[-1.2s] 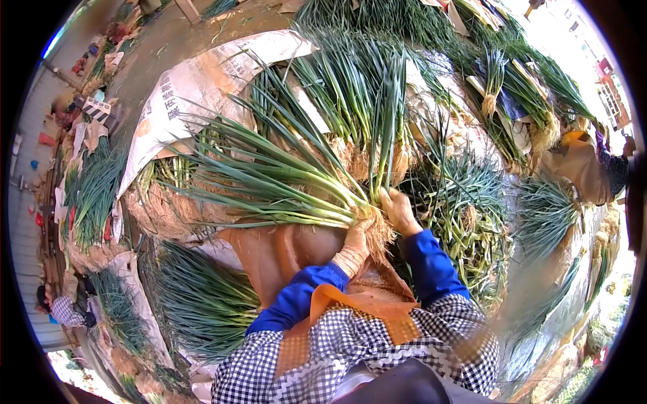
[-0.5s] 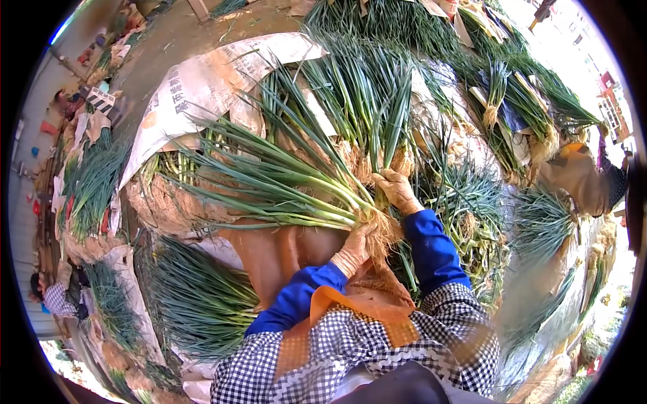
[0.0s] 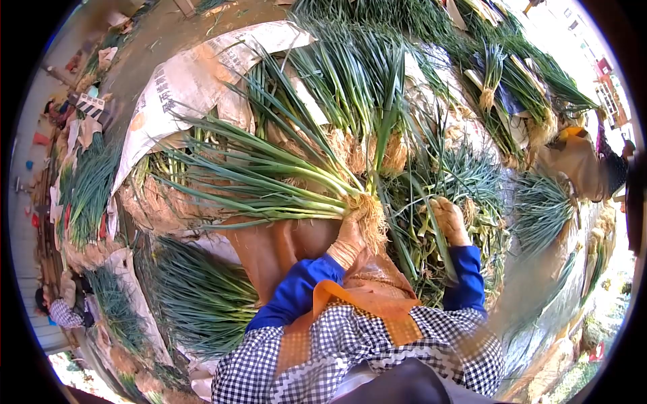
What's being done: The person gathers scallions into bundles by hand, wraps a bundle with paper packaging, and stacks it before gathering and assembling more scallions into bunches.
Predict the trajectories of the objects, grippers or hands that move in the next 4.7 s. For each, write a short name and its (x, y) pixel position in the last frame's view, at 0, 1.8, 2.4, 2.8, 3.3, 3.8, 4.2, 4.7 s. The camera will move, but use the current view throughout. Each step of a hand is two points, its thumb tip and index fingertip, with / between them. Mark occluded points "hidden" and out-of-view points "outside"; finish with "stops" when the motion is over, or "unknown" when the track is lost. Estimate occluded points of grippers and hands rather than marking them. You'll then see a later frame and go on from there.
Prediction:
bunch of scallions: (291, 182) (305, 172) (289, 181) (282, 179) (286, 174) (279, 177) (273, 180) (278, 177)
left hand: (366, 207)/(369, 198) (375, 222)/(383, 199) (347, 208)/(362, 201) (344, 212)/(361, 205) (343, 206)/(369, 199) (342, 206)/(351, 195) (349, 205)/(355, 199) (353, 197)/(351, 189)
right hand: (431, 205)/(433, 211) (382, 170)/(365, 165) (395, 210)/(397, 221) (361, 196)/(358, 194) (364, 187)/(354, 186) (388, 228)/(387, 223) (350, 194)/(346, 194) (389, 199)/(390, 195)

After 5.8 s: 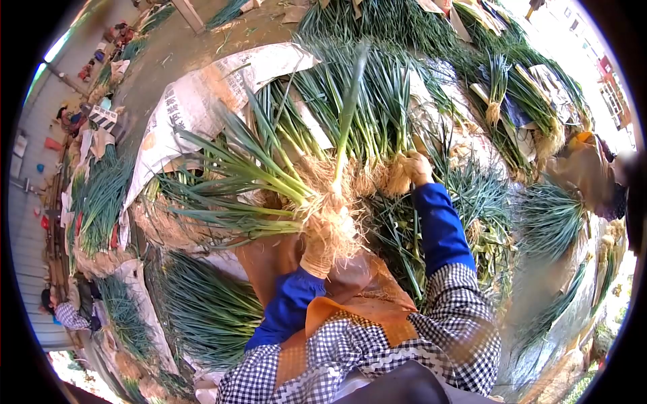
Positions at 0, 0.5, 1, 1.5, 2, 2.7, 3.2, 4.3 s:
bunch of scallions: (265, 187) (294, 202) (291, 196) (288, 197) (286, 196) (282, 193) (280, 194) (129, 306)
left hand: (317, 216)/(336, 207) (373, 232)/(376, 223) (359, 227)/(367, 219) (348, 219)/(360, 210) (344, 213)/(357, 209) (340, 220)/(349, 210) (337, 219)/(348, 212) (196, 332)/(182, 311)
right hand: (397, 156)/(404, 159) (381, 210)/(385, 214) (375, 190)/(373, 181) (415, 238)/(417, 244) (366, 202)/(359, 201) (364, 221)/(360, 219) (397, 255)/(400, 249) (142, 298)/(142, 293)

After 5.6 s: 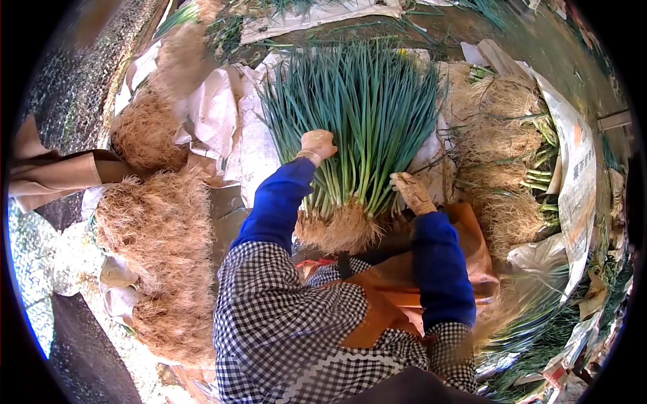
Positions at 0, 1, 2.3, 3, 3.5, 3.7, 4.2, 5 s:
large bundle of scallions: (349, 146) (349, 146) (349, 146) (349, 146) (349, 146) (332, 149) (315, 154) (312, 169)
paper sack with yellow stripe: (261, 157) (261, 157) (266, 158) (252, 169) (248, 163) (246, 156) (296, 121) (298, 144)
left hand: (334, 148)/(328, 143) (243, 278)/(239, 285) (263, 277)/(258, 278) (248, 204)/(245, 201) (243, 175)/(238, 179) (243, 167)/(243, 168) (310, 158)/(306, 160) (298, 151)/(302, 156)
right hand: (393, 176)/(392, 176) (436, 176)/(437, 173) (413, 170)/(408, 162) (431, 162)/(433, 159) (428, 165)/(428, 162) (423, 149)/(418, 149) (303, 184)/(305, 172) (357, 204)/(363, 195)

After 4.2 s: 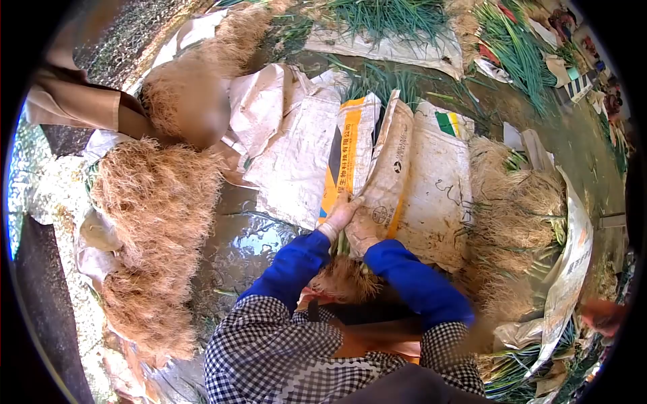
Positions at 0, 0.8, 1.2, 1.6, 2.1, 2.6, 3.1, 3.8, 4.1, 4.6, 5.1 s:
large bundle of scallions: (362, 192) (366, 209) (278, 263) outside (60, 300) (84, 245) (83, 254) hidden hidden hidden hidden
paper sack with yellow stripe: (369, 162) (372, 180) (257, 199) (97, 357) (45, 272) (74, 229) stops
white printed sack: (568, 263) (568, 263) (568, 263) (568, 263) (568, 263) (568, 263) (568, 263) (568, 263) (568, 263) (572, 289) (586, 289)
left hand: (362, 197)/(352, 196) (360, 190)/(360, 194) (256, 274)/(250, 244) unknown
right hand: (344, 217)/(347, 206) (393, 252)/(398, 245) (316, 295)/(334, 250) (245, 350)/(231, 347) (117, 246)/(121, 252) (123, 233)/(132, 234) (397, 192)/(400, 185) (531, 331)/(536, 324) (502, 317)/(511, 311) (539, 328)/(551, 324) (562, 355)/(565, 353)

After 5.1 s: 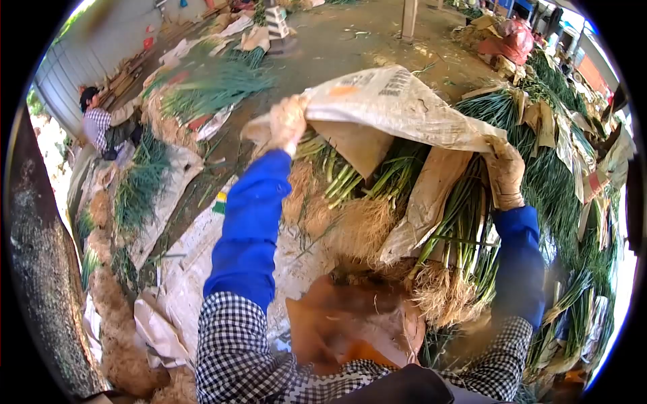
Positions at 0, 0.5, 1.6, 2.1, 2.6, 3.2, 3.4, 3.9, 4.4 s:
white printed sack: (389, 106) (174, 223) (248, 275) stops
tan paper sheet: (425, 202) (425, 202) (425, 202) (425, 202) (425, 202) (431, 190) (472, 165) (400, 57) (185, 225)
left hand: (300, 107)/(301, 99) (107, 299)/(104, 293) (242, 306)/(241, 299) (411, 234)/(416, 221) (458, 280)/(457, 257) (410, 206)/(407, 206) (486, 146)/(483, 146) unknown
right hand: (481, 151)/(481, 143) (278, 229)/(265, 217) (338, 189)/(340, 173) (478, 255)/(489, 242) (472, 270)/(483, 255) (462, 265)/(469, 238) (444, 245)/(471, 213) (468, 205)/(470, 189) (244, 273)/(243, 264)

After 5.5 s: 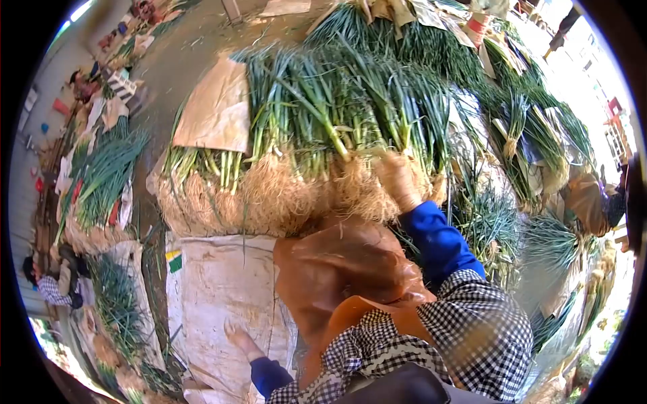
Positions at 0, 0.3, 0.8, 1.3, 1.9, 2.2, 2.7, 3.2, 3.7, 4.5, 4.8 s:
small bunch of loose scallions: hidden (407, 125) (410, 169) (433, 184) (446, 192) (439, 194) (442, 196) (458, 153) (366, 175) (364, 179) (358, 176)
left hand: (236, 323)/(228, 319) (324, 210)/(323, 202) (415, 231)/(414, 230) (422, 233)/(421, 229) (419, 232)/(425, 244) (408, 226)/(416, 238) (403, 233)/(410, 236) (448, 194)/(452, 194) (433, 227)/(428, 228) (421, 233)/(422, 234) (407, 221)/(408, 225)
right hand: (366, 166)/(365, 153) (405, 151)/(410, 147) (419, 192)/(411, 196) (459, 235)/(457, 236) (434, 209)/(426, 224) (442, 247)/(445, 253) (423, 235)/(425, 239) (446, 194)/(446, 198) (428, 201)/(423, 203) (418, 195)/(418, 194) (461, 234)/(464, 240)

